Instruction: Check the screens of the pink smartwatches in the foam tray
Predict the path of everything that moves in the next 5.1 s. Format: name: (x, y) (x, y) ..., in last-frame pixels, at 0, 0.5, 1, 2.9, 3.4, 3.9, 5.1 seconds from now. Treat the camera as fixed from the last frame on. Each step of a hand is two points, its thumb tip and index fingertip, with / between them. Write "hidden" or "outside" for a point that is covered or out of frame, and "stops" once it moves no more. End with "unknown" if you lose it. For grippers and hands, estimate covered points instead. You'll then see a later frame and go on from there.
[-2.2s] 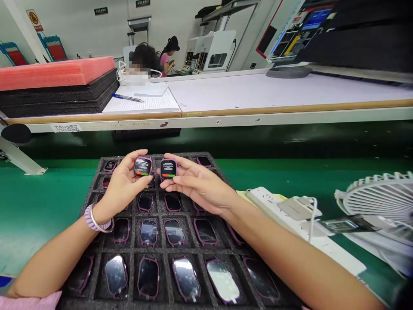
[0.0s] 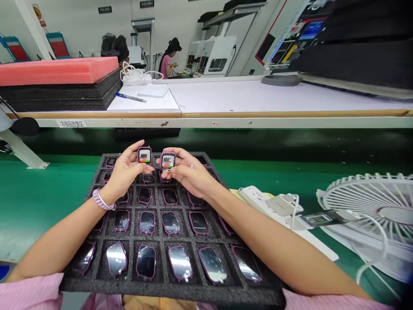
pink smartwatch: (145, 155) (141, 111) (143, 119) (154, 149) (146, 147) (136, 144) (153, 175)
pink smartwatch: (168, 160) (170, 112) (171, 117) (174, 149) (191, 144) (215, 136) (169, 175)
left hand: (149, 166)/(143, 141) (151, 124)/(143, 92) (160, 127)/(145, 100) (156, 154)/(154, 139) unknown
right hand: (170, 173)/(164, 153) (171, 126)/(165, 100) (169, 130)/(164, 103) (176, 157)/(170, 138) unknown

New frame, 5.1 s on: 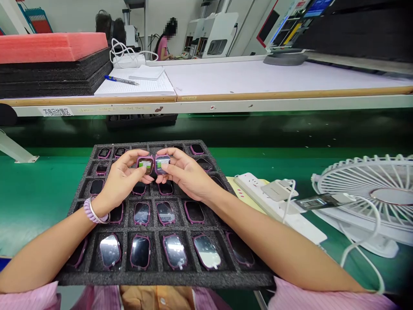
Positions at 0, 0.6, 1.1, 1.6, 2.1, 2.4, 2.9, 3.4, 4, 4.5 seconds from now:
left hand: (150, 168)/(146, 156) (149, 162)/(143, 158) (150, 172)/(143, 154) (149, 166)/(141, 158) (146, 164)/(140, 154) (148, 165)/(140, 156) (149, 169)/(141, 155) (147, 165)/(141, 154) (146, 165)/(141, 150) (143, 160)/(142, 153)
right hand: (159, 169)/(158, 156) (157, 165)/(156, 158) (158, 176)/(156, 156) (157, 170)/(159, 157) (159, 160)/(158, 156) (157, 172)/(157, 156) (157, 173)/(158, 157) (158, 165)/(158, 157) stops

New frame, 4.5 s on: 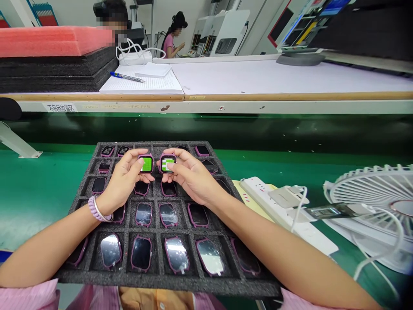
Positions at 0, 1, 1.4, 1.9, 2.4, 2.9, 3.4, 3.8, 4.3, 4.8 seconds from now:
pink smartwatch: (146, 164) (149, 164) (145, 161) (142, 161) (140, 160) (141, 158) (128, 147) (131, 145) (141, 141) (146, 148)
pink smartwatch: (168, 164) (171, 166) (171, 165) (172, 166) (171, 167) (169, 162) (160, 149) stops
left hand: (147, 159)/(146, 152) (142, 158)/(148, 154) (150, 164)/(146, 153) (151, 165)/(143, 153) (149, 166)/(142, 150) (137, 157)/(140, 147) (126, 145)/(130, 136) (132, 146)/(136, 137) (141, 148)/(143, 136) (145, 150)/(146, 136)
right hand: (163, 166)/(164, 154) (166, 158)/(168, 159) (170, 154)/(168, 156) (165, 161)/(167, 158) (165, 164)/(167, 159) (166, 171)/(165, 152) (158, 156)/(155, 144) (159, 154)/(156, 140) (196, 147)/(193, 140) (201, 149)/(200, 147)

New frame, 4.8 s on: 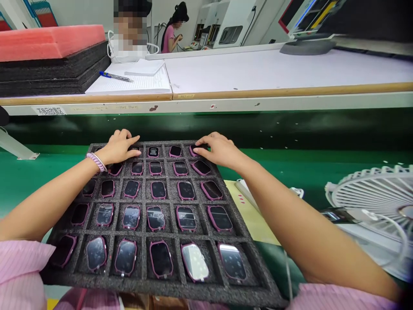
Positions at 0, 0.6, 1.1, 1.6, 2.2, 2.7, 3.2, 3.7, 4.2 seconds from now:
pink smartwatch: (176, 152) (178, 147) (127, 155) (127, 166) (126, 168) stops
pink smartwatch: (196, 151) (189, 151) (141, 164) (120, 176) (124, 175) (124, 176) (124, 177) (124, 179) (122, 180)
left hand: (137, 151)/(138, 137) (175, 148)/(172, 144) (133, 161)/(131, 155) (129, 171)/(130, 160) (129, 173)/(129, 157) (130, 174)/(130, 160) stops
right hand: (195, 149)/(195, 146) (187, 152)/(189, 145) (143, 155)/(145, 152) (135, 177)/(134, 162) (138, 177)/(134, 161) (137, 179)/(135, 164) stops

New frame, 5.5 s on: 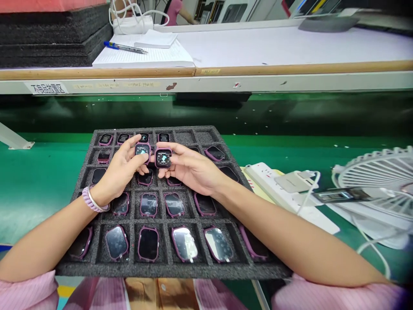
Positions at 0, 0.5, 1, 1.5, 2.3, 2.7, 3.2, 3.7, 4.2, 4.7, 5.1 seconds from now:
pink smartwatch: (142, 152) (149, 157) (149, 158) (139, 156) stops
left hand: (149, 155)/(143, 138) (149, 158)/(150, 144) (154, 163)/(151, 147) (149, 161)/(148, 143) (144, 161)/(145, 142) (145, 161)/(146, 143) stops

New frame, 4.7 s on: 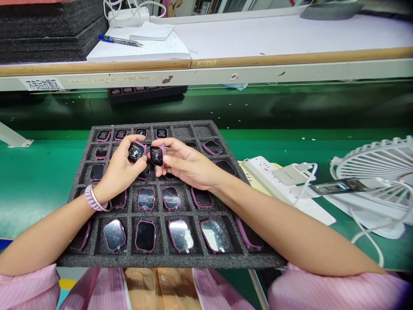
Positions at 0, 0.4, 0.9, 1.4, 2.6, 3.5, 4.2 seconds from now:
pink smartwatch: (136, 152) (135, 152) (135, 152) (144, 151) (146, 154) stops
pink smartwatch: (157, 155) (157, 156) (157, 154) (164, 150) stops
right hand: (160, 158)/(153, 145) (160, 159)/(152, 146) (160, 157)/(152, 141) (165, 157)/(159, 140) stops

